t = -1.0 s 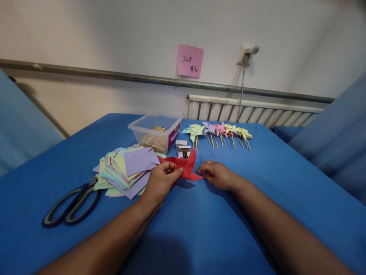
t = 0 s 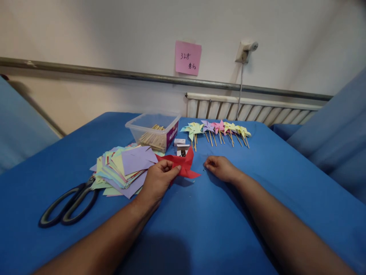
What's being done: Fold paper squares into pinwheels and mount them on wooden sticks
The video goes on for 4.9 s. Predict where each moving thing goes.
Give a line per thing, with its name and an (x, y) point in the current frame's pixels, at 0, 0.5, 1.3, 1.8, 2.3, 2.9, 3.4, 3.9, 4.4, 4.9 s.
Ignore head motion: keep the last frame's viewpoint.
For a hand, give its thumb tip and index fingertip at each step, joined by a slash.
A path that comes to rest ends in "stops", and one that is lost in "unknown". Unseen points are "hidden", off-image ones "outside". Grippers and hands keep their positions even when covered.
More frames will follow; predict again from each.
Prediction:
small metal pin: (204, 170) hidden hidden hidden hidden hidden hidden (205, 167) (189, 173) (190, 173)
left hand: (183, 167)/(175, 171) (183, 168)/(176, 172) (183, 167)/(175, 172) (183, 168)/(175, 172) (183, 168)/(175, 172) (184, 168)/(176, 173) (184, 168)/(176, 172) (184, 168)/(176, 173) (190, 172)/(184, 176) (191, 173)/(184, 177)
right hand: (207, 166)/(205, 169) (205, 172)/(204, 173) (208, 169)/(207, 172) (209, 171)/(208, 172) (208, 172)/(205, 173) (207, 170)/(206, 174) (210, 169)/(208, 172) (207, 166)/(207, 168) (191, 174)/(192, 176) (192, 174)/(194, 176)

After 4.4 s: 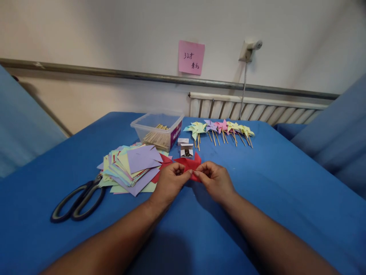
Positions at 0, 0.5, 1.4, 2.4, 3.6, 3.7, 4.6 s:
red paper pinwheel: (191, 168) (192, 167) (191, 169) (192, 170) (196, 172) (196, 172) (198, 174)
left hand: (194, 171)/(188, 175) (195, 171)/(188, 175) (195, 171)/(188, 176) (196, 173)/(189, 178) (195, 175)/(196, 174) stops
right hand: (195, 172)/(196, 175) (197, 172)/(198, 174) (196, 172)/(199, 175) (196, 173)/(199, 176) (197, 172)/(203, 174) (197, 173)/(203, 169) (196, 174)/(197, 172)

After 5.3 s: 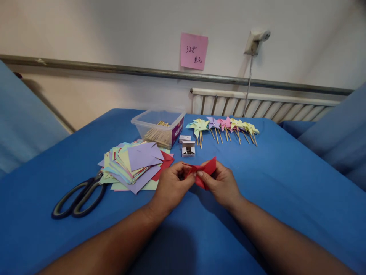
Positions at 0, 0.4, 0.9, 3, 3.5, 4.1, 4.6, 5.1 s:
red paper pinwheel: (201, 173) (201, 171) (200, 173) (201, 186) (201, 186) (201, 186) (189, 167) (186, 163)
thin wooden stick: hidden hidden hidden hidden hidden hidden (214, 125) (198, 163)
left hand: (196, 174)/(195, 174) (200, 174)/(195, 175) (199, 171)/(192, 176) (197, 190)/(198, 187) (197, 191)/(200, 186) (198, 190)/(200, 186) (190, 165)/(187, 166) (187, 162)/(188, 162)
right hand: (199, 173)/(199, 171) (199, 171)/(201, 172) (197, 174)/(199, 173) (152, 136)/(158, 138) (150, 130)/(153, 129) (157, 134)/(155, 129) (212, 128)/(211, 127) (196, 159)/(196, 164)

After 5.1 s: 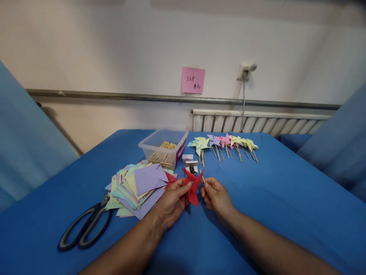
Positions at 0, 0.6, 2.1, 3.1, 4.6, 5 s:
red paper pinwheel: (193, 184) (198, 189) (195, 195) (202, 190) (191, 186) (190, 185)
thin wooden stick: (205, 183) (211, 184) (208, 186) (211, 180) (197, 191) (197, 190)
left hand: (194, 184)/(195, 184) (198, 187)/(199, 186) (200, 188)/(198, 190) (198, 186)/(195, 183) (193, 183)/(186, 188) (193, 184)/(187, 188)
right hand: (203, 180)/(203, 184) (200, 185)/(202, 188) (199, 191)/(202, 193) (201, 182)/(204, 190) (197, 193)/(197, 204) (195, 193)/(196, 200)

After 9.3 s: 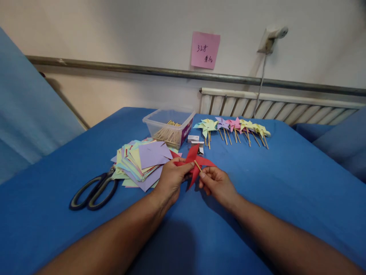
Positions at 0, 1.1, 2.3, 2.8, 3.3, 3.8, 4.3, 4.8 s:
left hand: (197, 164)/(188, 163) (198, 167)/(191, 168) (200, 166)/(196, 171) (199, 166)/(192, 169) (198, 167)/(193, 168) (199, 168)/(194, 168) (199, 165)/(195, 168) (201, 166)/(195, 171)
right hand: (197, 172)/(201, 178) (200, 171)/(196, 167) (200, 172)/(195, 166) (200, 172)/(196, 167) (200, 173)/(196, 167) (201, 175)/(196, 167) (201, 175)/(199, 171) (201, 175)/(202, 175)

